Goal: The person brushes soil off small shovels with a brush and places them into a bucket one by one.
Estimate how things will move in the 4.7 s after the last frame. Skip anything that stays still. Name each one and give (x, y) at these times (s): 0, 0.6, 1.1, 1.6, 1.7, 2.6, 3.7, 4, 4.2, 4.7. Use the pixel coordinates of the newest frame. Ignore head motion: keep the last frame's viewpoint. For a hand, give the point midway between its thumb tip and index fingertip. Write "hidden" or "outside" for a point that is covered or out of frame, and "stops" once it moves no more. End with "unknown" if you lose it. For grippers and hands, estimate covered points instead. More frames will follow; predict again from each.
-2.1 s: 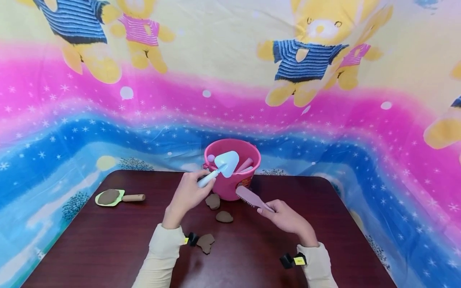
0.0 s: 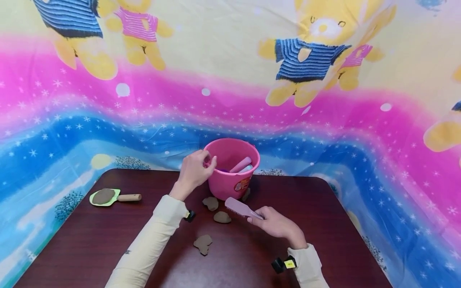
green shovel with wooden handle: (111, 197) (111, 197) (107, 194) (110, 192) (113, 192) (144, 190) (190, 198) (200, 201) (207, 202) (225, 200)
mauve brush: (243, 209) (241, 210) (237, 211) (235, 208) (235, 206) (232, 202) (230, 203) (225, 205) stops
left hand: (215, 161) (152, 186) (132, 203) (111, 206) unknown
right hand: (254, 225) (253, 227) (249, 227) (246, 224) (246, 223) (243, 221) (239, 222) (234, 224) (231, 224) (229, 222)

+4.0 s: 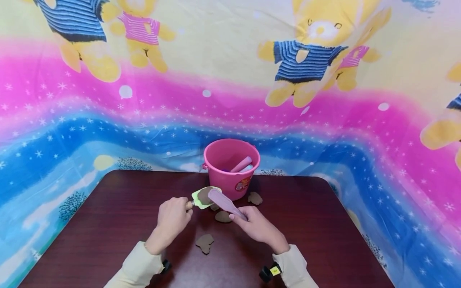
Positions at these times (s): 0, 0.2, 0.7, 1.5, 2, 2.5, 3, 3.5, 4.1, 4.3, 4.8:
green shovel with wooden handle: (201, 199) (209, 200) (225, 198) (216, 199) (209, 198) (203, 199) (202, 199) (215, 201) (225, 200) (219, 201) (216, 199)
mauve brush: (226, 204) (223, 204) (223, 202) (228, 200) (233, 197) (235, 197) (236, 197) (230, 199) (223, 203) (227, 200) (238, 195)
left hand: (189, 212) (197, 211) (207, 211) (201, 207) (193, 206) (188, 206) (188, 206) (198, 208) (204, 208) (203, 207) (200, 206)
right hand: (235, 222) (232, 223) (229, 221) (235, 219) (240, 216) (242, 216) (243, 215) (237, 218) (228, 222) (233, 220) (246, 213)

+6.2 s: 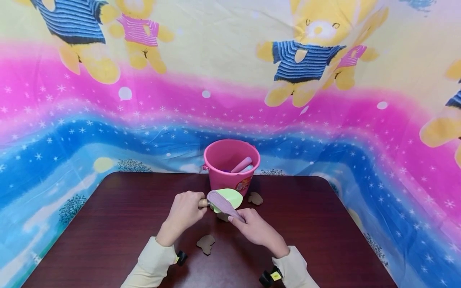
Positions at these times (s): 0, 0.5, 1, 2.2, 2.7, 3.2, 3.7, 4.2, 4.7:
green shovel with wooden handle: (223, 201) (218, 200) (216, 199) (212, 193) (213, 196) (215, 193) (218, 191) (224, 194) (229, 197)
mauve brush: (225, 206) (231, 201) (238, 197) (252, 192) (254, 190) (252, 190) (250, 190) (246, 192) (233, 198)
left hand: (205, 208) (201, 206) (199, 206) (197, 200) (199, 201) (204, 202) (208, 205) (214, 207) (216, 212)
right hand: (234, 224) (241, 220) (247, 216) (258, 208) (260, 207) (258, 207) (257, 209) (256, 211) (243, 217)

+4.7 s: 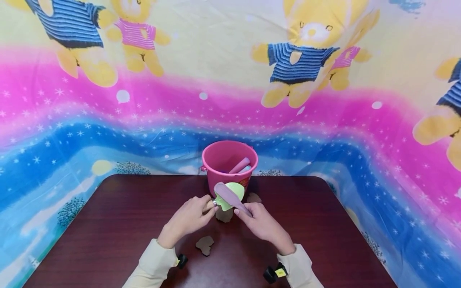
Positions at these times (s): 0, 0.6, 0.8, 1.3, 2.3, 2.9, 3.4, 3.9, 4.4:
green shovel with wooden handle: (227, 198) (228, 194) (227, 193) (224, 196) (216, 196) (216, 196) (218, 197) (223, 195) (217, 196)
mauve brush: (231, 198) (224, 202) (226, 199) (228, 198) (241, 190) (243, 189) (229, 197) (221, 203) (227, 198)
left hand: (215, 212) (215, 210) (213, 210) (210, 211) (201, 209) (202, 209) (204, 210) (205, 210) (202, 209)
right hand: (241, 217) (233, 221) (233, 220) (236, 217) (249, 209) (251, 208) (237, 216) (227, 221) (235, 217)

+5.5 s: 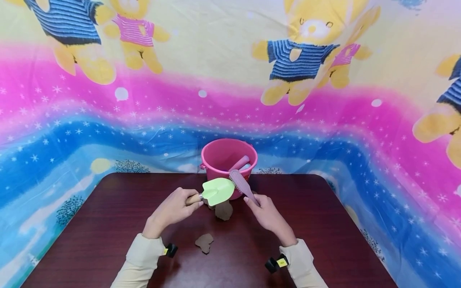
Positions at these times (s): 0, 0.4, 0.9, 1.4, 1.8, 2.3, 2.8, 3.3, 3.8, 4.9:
green shovel with wooden handle: (213, 193) (214, 194) (222, 195) (223, 194) (219, 196) (216, 195) (214, 194) (211, 191) (206, 183) (215, 157)
mauve brush: (243, 186) (235, 189) (219, 201) (219, 201) (224, 198) (229, 193) (238, 188) (242, 185) (253, 181) (266, 195)
left hand: (198, 206) (201, 207) (207, 209) (209, 208) (204, 209) (203, 208) (201, 207) (196, 205) (196, 198) (211, 163)
right hand: (249, 205) (242, 209) (225, 218) (225, 219) (230, 218) (237, 213) (245, 207) (249, 205) (255, 197) (275, 212)

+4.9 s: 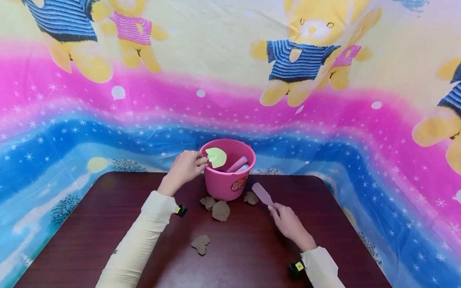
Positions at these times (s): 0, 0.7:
mauve brush: (264, 197) (257, 214)
right hand: (273, 213) (267, 227)

